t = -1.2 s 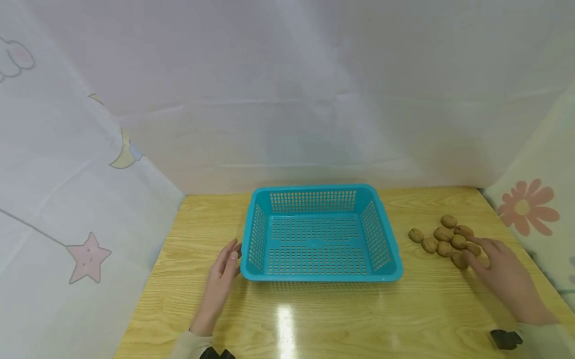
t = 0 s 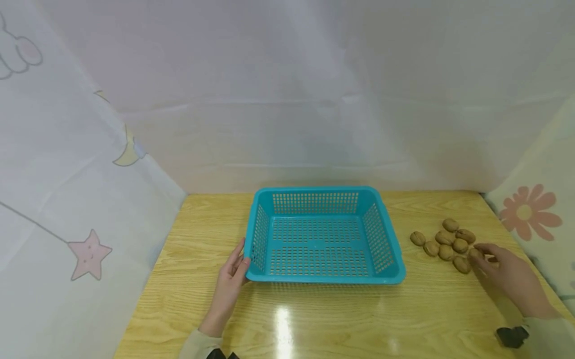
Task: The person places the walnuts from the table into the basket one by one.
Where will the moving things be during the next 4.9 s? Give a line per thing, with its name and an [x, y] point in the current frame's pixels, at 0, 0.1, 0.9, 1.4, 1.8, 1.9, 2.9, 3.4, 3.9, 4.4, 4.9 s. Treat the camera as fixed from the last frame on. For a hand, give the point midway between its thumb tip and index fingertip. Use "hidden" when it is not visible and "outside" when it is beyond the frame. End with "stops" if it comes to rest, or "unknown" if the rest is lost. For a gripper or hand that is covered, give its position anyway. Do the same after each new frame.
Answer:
small round walnut: [474, 254] [475, 254] [442, 236] [410, 218] [377, 203] [371, 201] [302, 203] [295, 224] stops
right hand: [481, 254] [480, 253] [448, 235] [417, 219] [383, 202] [377, 201] [304, 204] [297, 225] [302, 221] [319, 213] [350, 214]

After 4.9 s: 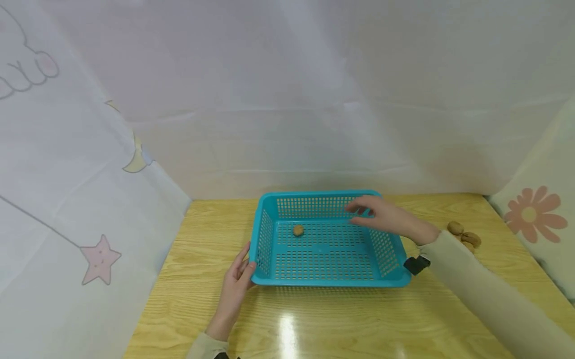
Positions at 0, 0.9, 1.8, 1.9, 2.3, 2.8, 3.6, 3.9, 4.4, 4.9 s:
light brown walnut: [437, 252] [437, 252] [436, 251] [436, 251] [431, 245] [418, 236] [360, 216] [340, 215] [322, 227] [317, 237]
right hand: [354, 217] [425, 235] [443, 253] [443, 253] [439, 246] [424, 236] [367, 219] [344, 218] [323, 229] [320, 234]

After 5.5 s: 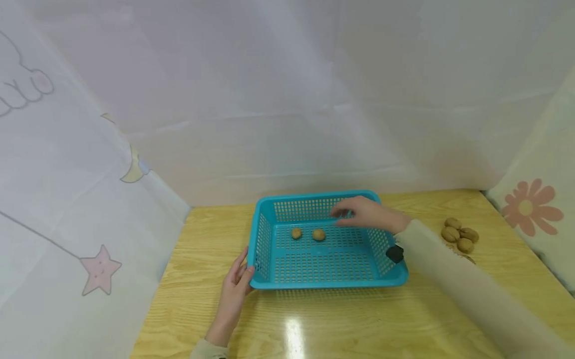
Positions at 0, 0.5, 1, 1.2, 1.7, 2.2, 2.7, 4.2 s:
brown oval walnut: [420, 240] [420, 240] [420, 240] [420, 240] [420, 240] [419, 239] [412, 232] [358, 203]
right hand: [338, 222] [375, 221] [407, 223] [416, 229] [426, 236] [422, 237] [417, 232] [362, 204]

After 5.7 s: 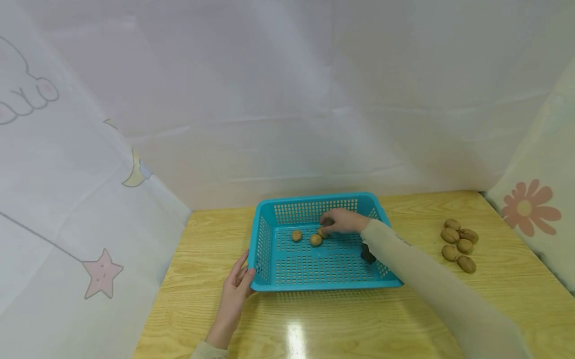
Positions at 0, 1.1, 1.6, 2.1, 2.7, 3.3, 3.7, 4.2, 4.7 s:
elongated brown walnut: [468, 235] [468, 235] [468, 235] [468, 235] [468, 235] [468, 234] [467, 235] [461, 230] [449, 224]
right hand: [326, 229] [352, 217] [387, 213] [429, 216] [464, 223] [478, 233] [476, 235] [469, 231] [456, 224]

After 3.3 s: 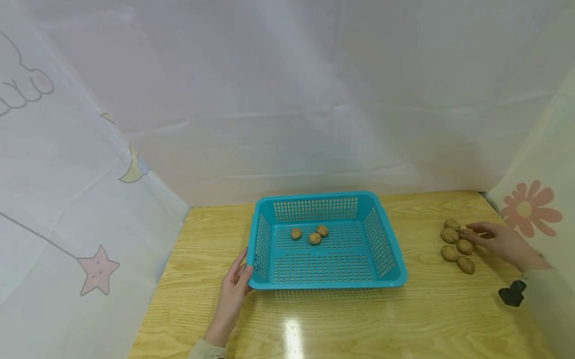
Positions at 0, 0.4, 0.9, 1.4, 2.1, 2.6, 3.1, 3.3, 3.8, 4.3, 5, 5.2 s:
elongated brown walnut: [468, 234] [467, 235] [461, 231] [449, 225] [416, 214] [389, 205] [359, 201] [348, 202] [324, 207] [315, 219] [311, 227] [311, 229]
right hand: [477, 233] [476, 235] [469, 231] [456, 225] [423, 216] [394, 207] [365, 201] [353, 203] [327, 208] [318, 222] stops

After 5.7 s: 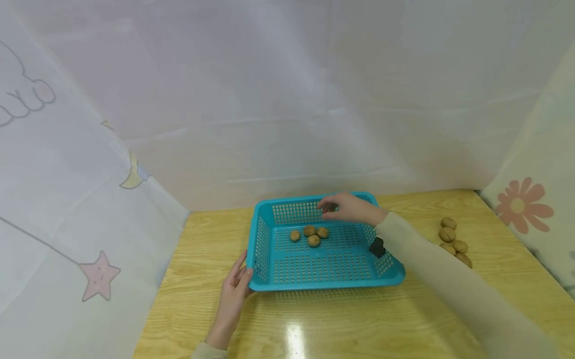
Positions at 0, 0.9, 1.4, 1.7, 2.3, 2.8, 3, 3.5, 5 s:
large brown walnut: [447, 234] [447, 234] [447, 234] [447, 234] [447, 234] [446, 234] [446, 235] [443, 233] [388, 213]
right hand: [325, 216] [377, 204] [411, 203] [429, 205] [445, 217] [454, 230] [453, 232] [449, 230] [396, 212]

